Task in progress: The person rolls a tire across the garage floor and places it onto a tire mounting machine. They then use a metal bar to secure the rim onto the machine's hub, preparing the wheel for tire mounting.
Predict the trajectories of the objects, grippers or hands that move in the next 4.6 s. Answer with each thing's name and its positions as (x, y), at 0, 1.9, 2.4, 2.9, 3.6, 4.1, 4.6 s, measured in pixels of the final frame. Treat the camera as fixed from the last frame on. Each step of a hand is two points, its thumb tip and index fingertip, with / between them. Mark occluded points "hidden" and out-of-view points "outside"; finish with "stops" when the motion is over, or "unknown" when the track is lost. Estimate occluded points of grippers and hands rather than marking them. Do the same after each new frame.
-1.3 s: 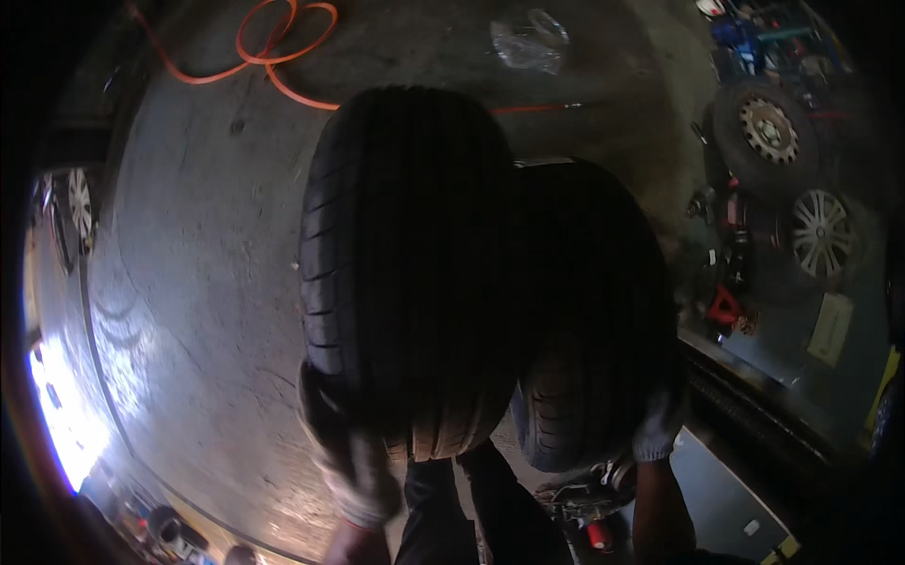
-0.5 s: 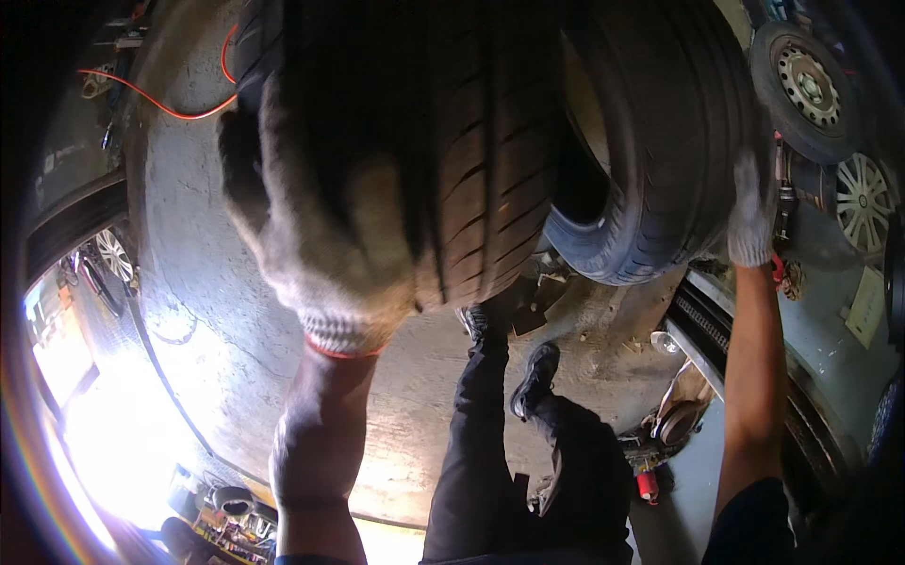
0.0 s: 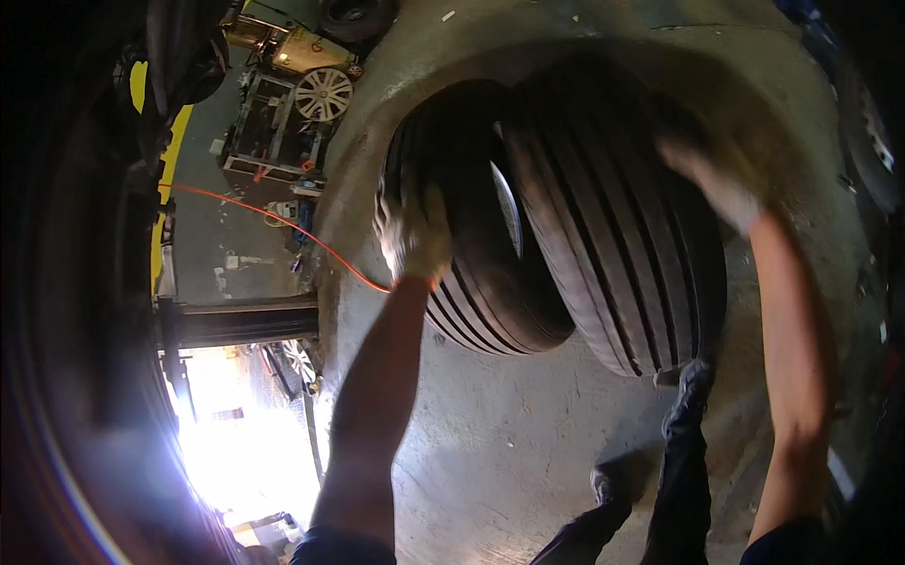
black tire with label: (470, 219) (417, 37) (400, 13) outside (406, 12) outside outside
black tire with label: (619, 219) outside outside outside outside outside outside
left hand: (431, 195)/(408, 175) outside outside outside outside outside outside
right hand: (712, 125)/(672, 117) outside outside outside outside outside outside

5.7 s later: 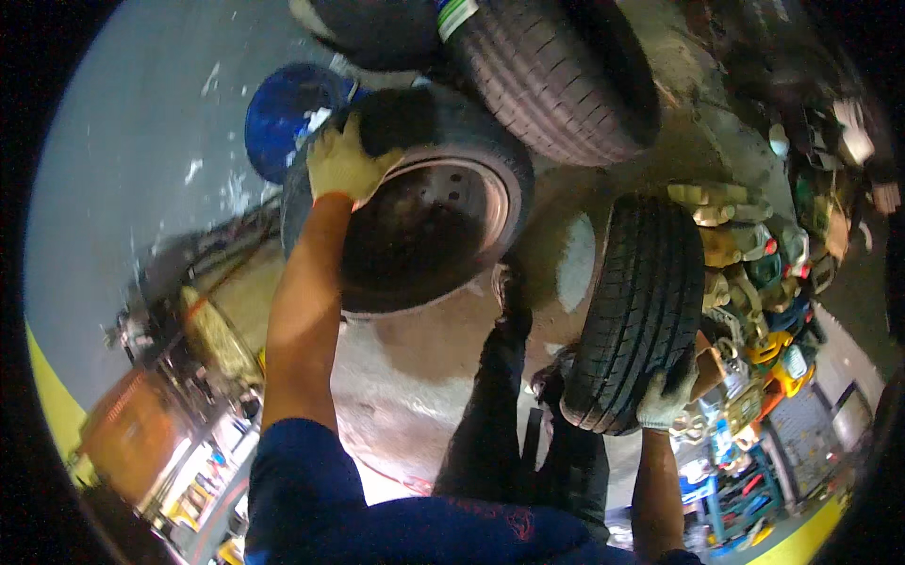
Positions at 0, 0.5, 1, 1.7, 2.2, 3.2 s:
black tire with label: (633, 314) (645, 343) (648, 344) (642, 341) (637, 321) (636, 321)
worn tire on steel rim: (410, 201) (422, 250) (442, 320) (383, 367) (353, 397) (374, 427)
left hand: (392, 150)/(353, 115) (468, 287)/(414, 243) (500, 382)/(448, 384) (356, 441)/(341, 432) (320, 434)/(304, 451) (463, 449)/(463, 445)
right hand: (658, 369)/(688, 352) (699, 381)/(722, 360) (712, 374)/(732, 353) (704, 364)/(731, 341) (701, 332)/(725, 313) (699, 342)/(707, 326)

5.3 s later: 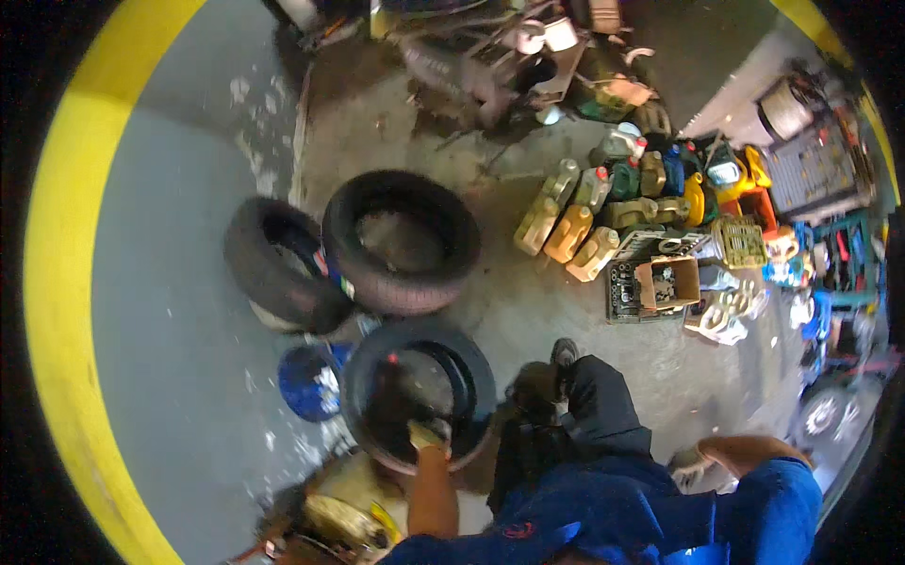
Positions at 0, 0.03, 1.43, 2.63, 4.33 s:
black tire with label: (402, 243) (402, 243) (416, 235) (282, 119) (309, 112)
black tire with label: (419, 395) (418, 399) (442, 407) stops
left hand: (413, 419)/(420, 414) (417, 418)/(422, 414) (383, 305)/(376, 306) (343, 201)/(358, 197) (289, 121)/(289, 124)
right hand: (674, 431)/(684, 432) (680, 431)/(690, 432) (536, 194)/(541, 191) (280, 81)/(272, 106) (367, 26)/(379, 37)

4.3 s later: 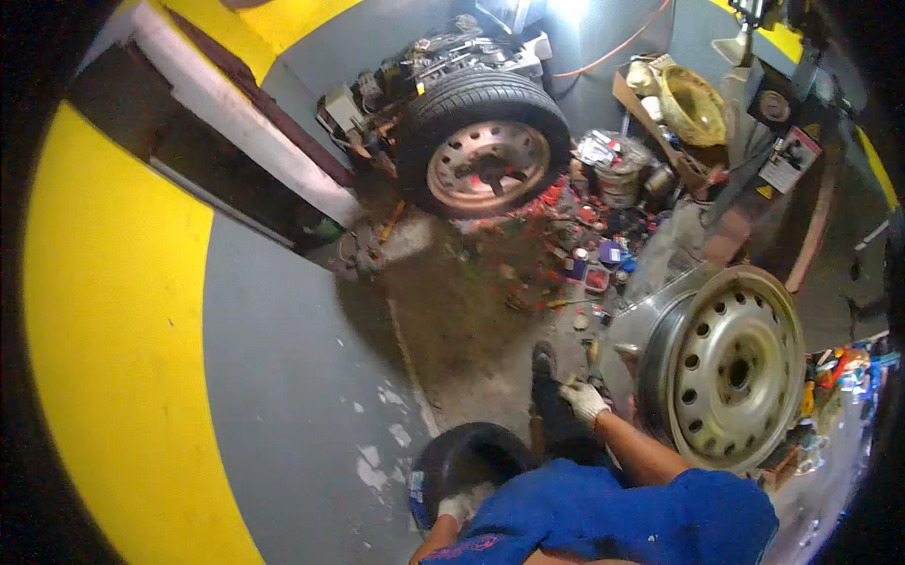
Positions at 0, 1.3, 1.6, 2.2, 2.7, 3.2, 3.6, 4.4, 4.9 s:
black tire with label: (474, 469) hidden hidden hidden (490, 491) stops
left hand: (469, 508)/(468, 505) (363, 245)/(366, 249) (393, 139)/(391, 138) (449, 82)/(445, 85) (479, 46)/(477, 50) (512, 75)/(513, 74) (505, 72)/(506, 67) (404, 110)/(408, 110) (406, 105)/(406, 114)
right hand: (559, 392)/(567, 388) (410, 115)/(413, 110) (420, 100)/(424, 99) (424, 108)/(426, 104) (424, 107)/(427, 104) (415, 117)/(422, 112) (419, 113)/(425, 107) (405, 100)/(413, 112) (387, 112)/(398, 115)

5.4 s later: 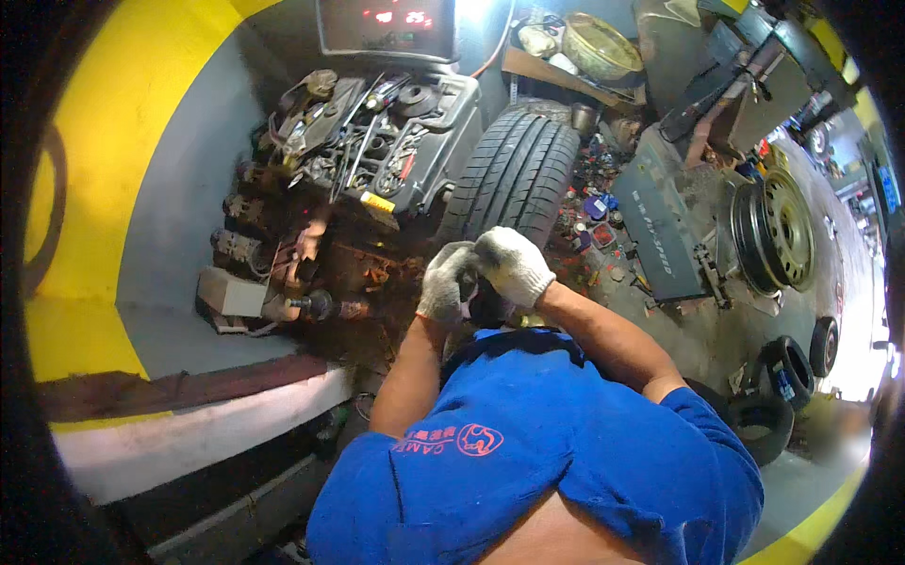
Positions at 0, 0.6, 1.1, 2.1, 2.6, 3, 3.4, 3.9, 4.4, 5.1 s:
small metal tool: hidden hidden hidden hidden hidden (728, 312) (786, 271) (797, 255) (790, 261) (772, 222)
left hand: (464, 253)/(473, 249) (431, 227)/(442, 234) (402, 164)/(396, 165) (576, 316)/(578, 312) (699, 263)/(700, 255) (684, 195)/(687, 202) (682, 215)/(679, 220) (678, 253)/(671, 252) (692, 246)/(695, 238) (774, 206)/(777, 213)
right hand: (474, 266)/(479, 257) (473, 233)/(483, 230) (475, 235)/(486, 231) (596, 322)/(589, 313) (688, 290)/(683, 280) (733, 314)/(723, 316) (788, 278)/(782, 276) (797, 263)/(793, 258) (791, 267)/(789, 261) (779, 226)/(770, 224)

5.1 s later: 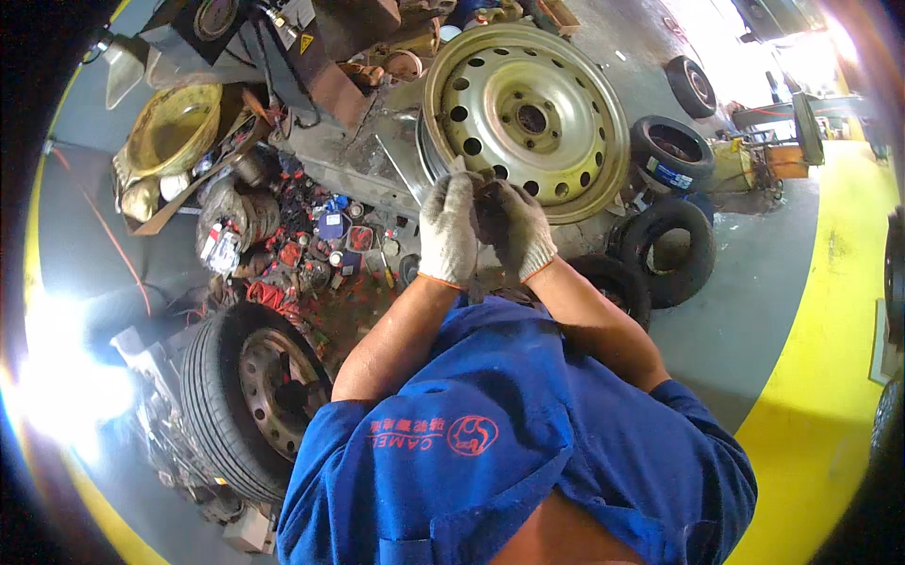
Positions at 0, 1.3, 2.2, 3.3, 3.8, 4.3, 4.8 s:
small metal tool: (485, 179) (438, 167) hidden hidden hidden hidden hidden
left hand: (461, 177)/(478, 176) (428, 218)/(447, 199) (433, 146)/(424, 144) (441, 142)/(427, 115) (443, 146)/(435, 120) (448, 144)/(438, 117) (448, 135)/(439, 112)
right hand: (501, 179)/(486, 181) (443, 155)/(433, 163) (460, 107)/(465, 100) (456, 115)/(455, 107) stops

